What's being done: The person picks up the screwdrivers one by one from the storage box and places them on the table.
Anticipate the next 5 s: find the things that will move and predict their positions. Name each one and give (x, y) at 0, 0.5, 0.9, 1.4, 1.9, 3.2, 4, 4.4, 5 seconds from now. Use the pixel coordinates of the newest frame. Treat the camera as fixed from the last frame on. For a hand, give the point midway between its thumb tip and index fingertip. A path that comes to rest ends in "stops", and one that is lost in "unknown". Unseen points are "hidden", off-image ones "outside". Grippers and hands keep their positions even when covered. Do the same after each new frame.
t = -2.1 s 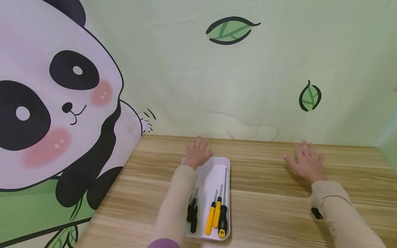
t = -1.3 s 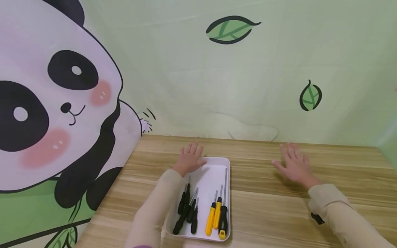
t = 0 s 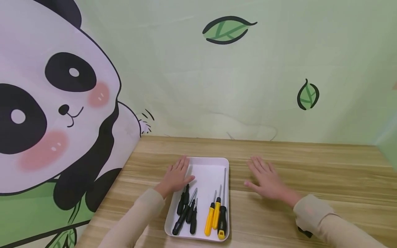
right hand: (240, 168) (231, 176) (224, 183) (216, 193) (214, 201) (212, 204) (210, 201) stops

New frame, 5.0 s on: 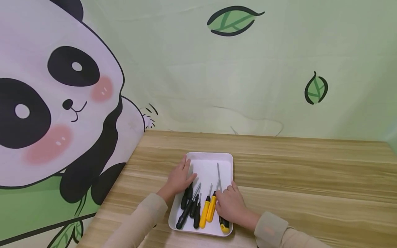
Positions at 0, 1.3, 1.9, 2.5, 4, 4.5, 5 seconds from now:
long screwdriver with black and yellow handle: (222, 205) (225, 188) (233, 182) (243, 181) (252, 184) stops
right hand: (214, 194) (218, 181) (225, 175) (234, 172) (243, 177) stops

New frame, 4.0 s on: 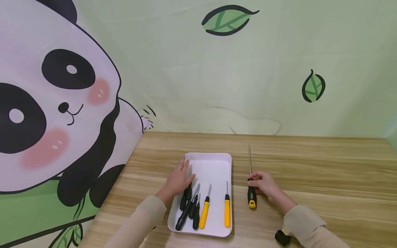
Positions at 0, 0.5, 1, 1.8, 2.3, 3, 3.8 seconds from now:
right hand: (242, 176) (242, 177) (241, 178) (241, 177) (244, 177) (244, 176) (232, 179)

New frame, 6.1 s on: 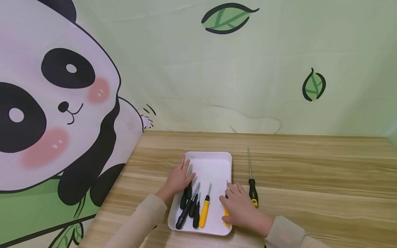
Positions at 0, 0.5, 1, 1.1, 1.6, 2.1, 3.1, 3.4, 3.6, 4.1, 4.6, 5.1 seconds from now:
small yellow screwdriver: (227, 204) (225, 204) (224, 204) (224, 204) (221, 201) (220, 199) (229, 185) (234, 182) (237, 179) (245, 174) (249, 173) (258, 172)
right hand: (218, 202) (218, 208) (215, 205) (214, 204) (211, 200) (211, 196) (219, 182) (224, 178) (227, 176) (233, 171) (238, 170) (246, 168)

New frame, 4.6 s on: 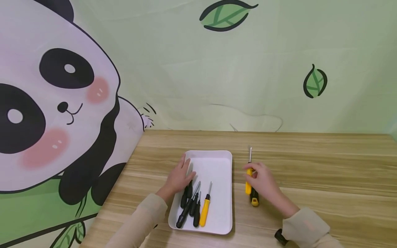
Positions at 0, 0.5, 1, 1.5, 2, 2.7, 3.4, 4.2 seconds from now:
small yellow screwdriver: (249, 172) (258, 170) (264, 171) (264, 177) (265, 179) stops
right hand: (238, 168) (247, 166) (252, 167) (254, 171) (253, 174) (253, 174) (253, 173) (250, 169)

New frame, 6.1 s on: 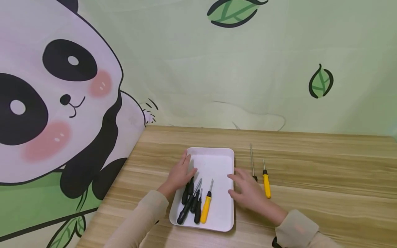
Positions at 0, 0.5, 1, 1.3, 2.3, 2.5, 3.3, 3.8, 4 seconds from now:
right hand: (224, 179) (217, 184) (211, 190) (208, 192) (200, 198) (199, 201) (199, 204) stops

